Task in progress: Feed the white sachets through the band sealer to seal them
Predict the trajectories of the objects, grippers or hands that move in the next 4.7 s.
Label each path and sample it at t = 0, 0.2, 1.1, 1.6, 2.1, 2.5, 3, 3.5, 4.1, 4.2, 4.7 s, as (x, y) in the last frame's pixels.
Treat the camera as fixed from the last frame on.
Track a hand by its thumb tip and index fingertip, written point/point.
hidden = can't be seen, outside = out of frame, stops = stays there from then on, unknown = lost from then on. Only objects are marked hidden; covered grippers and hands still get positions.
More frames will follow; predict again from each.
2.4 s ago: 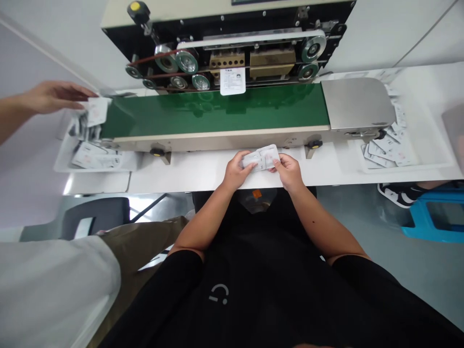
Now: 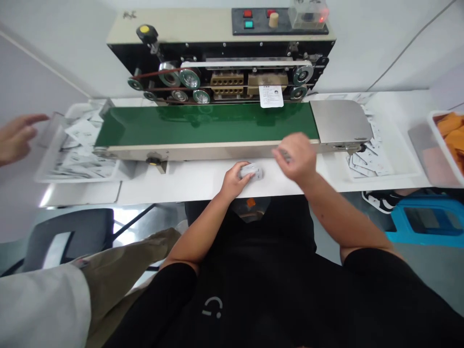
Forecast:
small stack of white sachets: (252, 171) (250, 169) (255, 170) (257, 178) (259, 188) hidden hidden hidden hidden hidden hidden
white sachet: hidden hidden hidden hidden hidden (284, 134) (290, 95) (140, 102) stops
white sachet: hidden hidden hidden hidden hidden (254, 186) (250, 185) (251, 181) (256, 172) (260, 176) (318, 119)
left hand: (253, 174)/(249, 165) (253, 174)/(246, 163) (253, 173)/(248, 165) (258, 184)/(257, 175) (258, 190)/(261, 183) (258, 188)/(260, 182) (258, 187)/(260, 182) (257, 183)/(255, 179) (254, 176)/(251, 172) (256, 179)/(253, 175) (256, 180)/(254, 172)
right hand: (270, 152)/(274, 150) (264, 175)/(266, 166) (263, 176)/(264, 175) (265, 181)/(266, 172) (263, 185)/(265, 185) (320, 128)/(323, 129) (309, 102)/(310, 105) (274, 133)/(284, 131) (264, 175)/(265, 170) (265, 177)/(265, 171) (330, 120)/(339, 121)

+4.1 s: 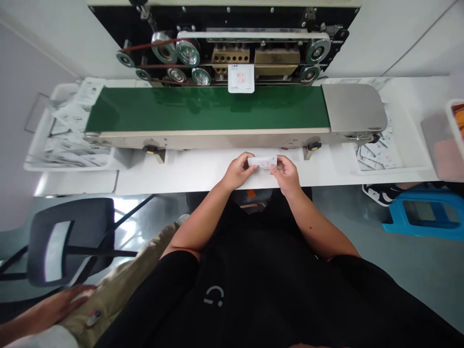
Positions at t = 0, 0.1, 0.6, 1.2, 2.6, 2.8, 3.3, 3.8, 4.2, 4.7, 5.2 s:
white sachet: (262, 162) (267, 167) hidden (326, 61) (142, 69) stops
small stack of white sachets: hidden hidden hidden hidden hidden (387, 115) (456, 109) (265, 160) (264, 162) (262, 160) (258, 162)
white sachet: hidden hidden hidden hidden hidden hidden hidden hidden hidden (273, 162) (354, 63)
right hand: (269, 166)/(270, 161) (269, 168)/(270, 162) (347, 106)/(356, 106) (322, 78)/(326, 74) unknown

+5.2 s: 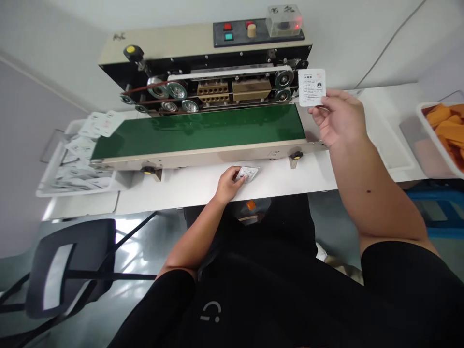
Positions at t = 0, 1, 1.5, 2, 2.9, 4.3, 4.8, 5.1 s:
white sachet: (312, 87) (95, 126) stops
white sachet: hidden hidden hidden (252, 174) (263, 150) (147, 107) stops
white sachet: hidden hidden hidden hidden (241, 181) (240, 178) (271, 112) (280, 100)
left hand: (246, 177)/(243, 172) (244, 176)/(243, 173) (249, 180)/(241, 174) (250, 181)/(245, 174) (250, 184)/(249, 180) (238, 174)/(239, 173) (241, 179)/(244, 171) (242, 180)/(245, 171)
right hand: (316, 99)/(319, 97) (274, 149)/(274, 144) (253, 180)/(255, 182) (256, 177)/(258, 173) (298, 151)/(296, 152) (245, 186)/(247, 185) (309, 118)/(311, 115) (311, 105)/(309, 99)

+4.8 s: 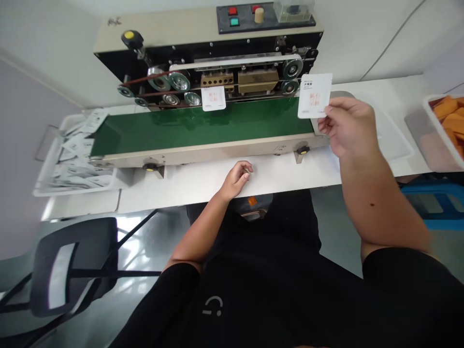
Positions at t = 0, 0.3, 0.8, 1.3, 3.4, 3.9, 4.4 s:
white sachet: (315, 96) (307, 87) (277, 84) (277, 84) (277, 84) hidden hidden
thick stack of white sachets: hidden hidden hidden hidden hidden (389, 133) (259, 170)
left hand: (248, 175)/(250, 167) (249, 175)/(251, 167) (249, 176)/(250, 167) (253, 176)/(251, 167) (255, 177)/(253, 173) stops
right hand: (321, 110)/(323, 107) (321, 97)/(320, 90) (323, 84)/(323, 77) (346, 143)/(348, 124) unknown

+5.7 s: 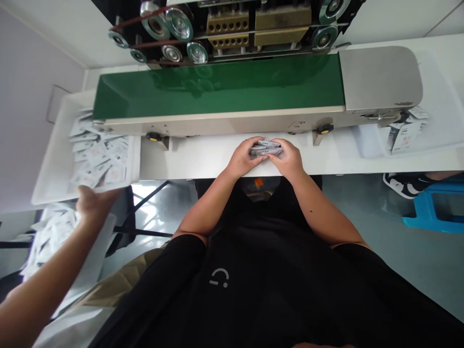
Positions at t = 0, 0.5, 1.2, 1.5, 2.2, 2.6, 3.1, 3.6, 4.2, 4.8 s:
white sachet: hidden hidden (279, 149) (275, 144) (352, 36) (312, 39) (272, 46) stops
white sachet: hidden hidden hidden hidden hidden hidden hidden (277, 150) (282, 142) (373, 32)
right hand: (267, 155)/(269, 143) (267, 156)/(268, 141) (276, 150)/(279, 150) (279, 147)/(279, 145) (353, 53)/(352, 46) (317, 38)/(320, 41) (272, 158)/(271, 144) (281, 150)/(282, 149) (292, 145)/(295, 147) (379, 59)/(391, 44)

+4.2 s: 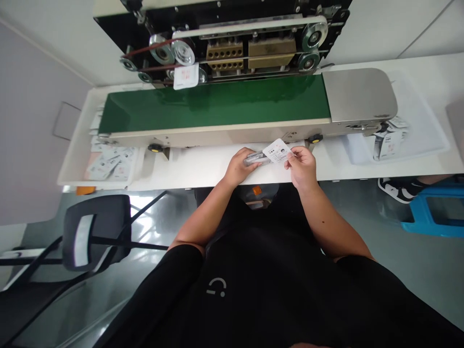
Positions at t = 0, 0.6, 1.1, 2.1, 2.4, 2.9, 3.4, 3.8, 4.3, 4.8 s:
white sachet: (277, 152) (348, 61) (304, 65) (229, 71) (229, 71) (229, 71) (229, 71) (229, 71) hidden hidden
white sachet: hidden hidden hidden (270, 158) (275, 159) (349, 61) (306, 64) (273, 68) stops
white sachet: hidden hidden hidden hidden hidden hidden hidden hidden (269, 160) (279, 147)
right hand: (286, 154)/(290, 155) (357, 80)/(365, 68) (307, 70)/(316, 65) (273, 160)/(275, 159) (284, 157)/(289, 159) (350, 82)/(350, 83) (309, 74)/(311, 77) (280, 147)/(281, 136) (271, 159)/(271, 162) (288, 152)/(288, 154)

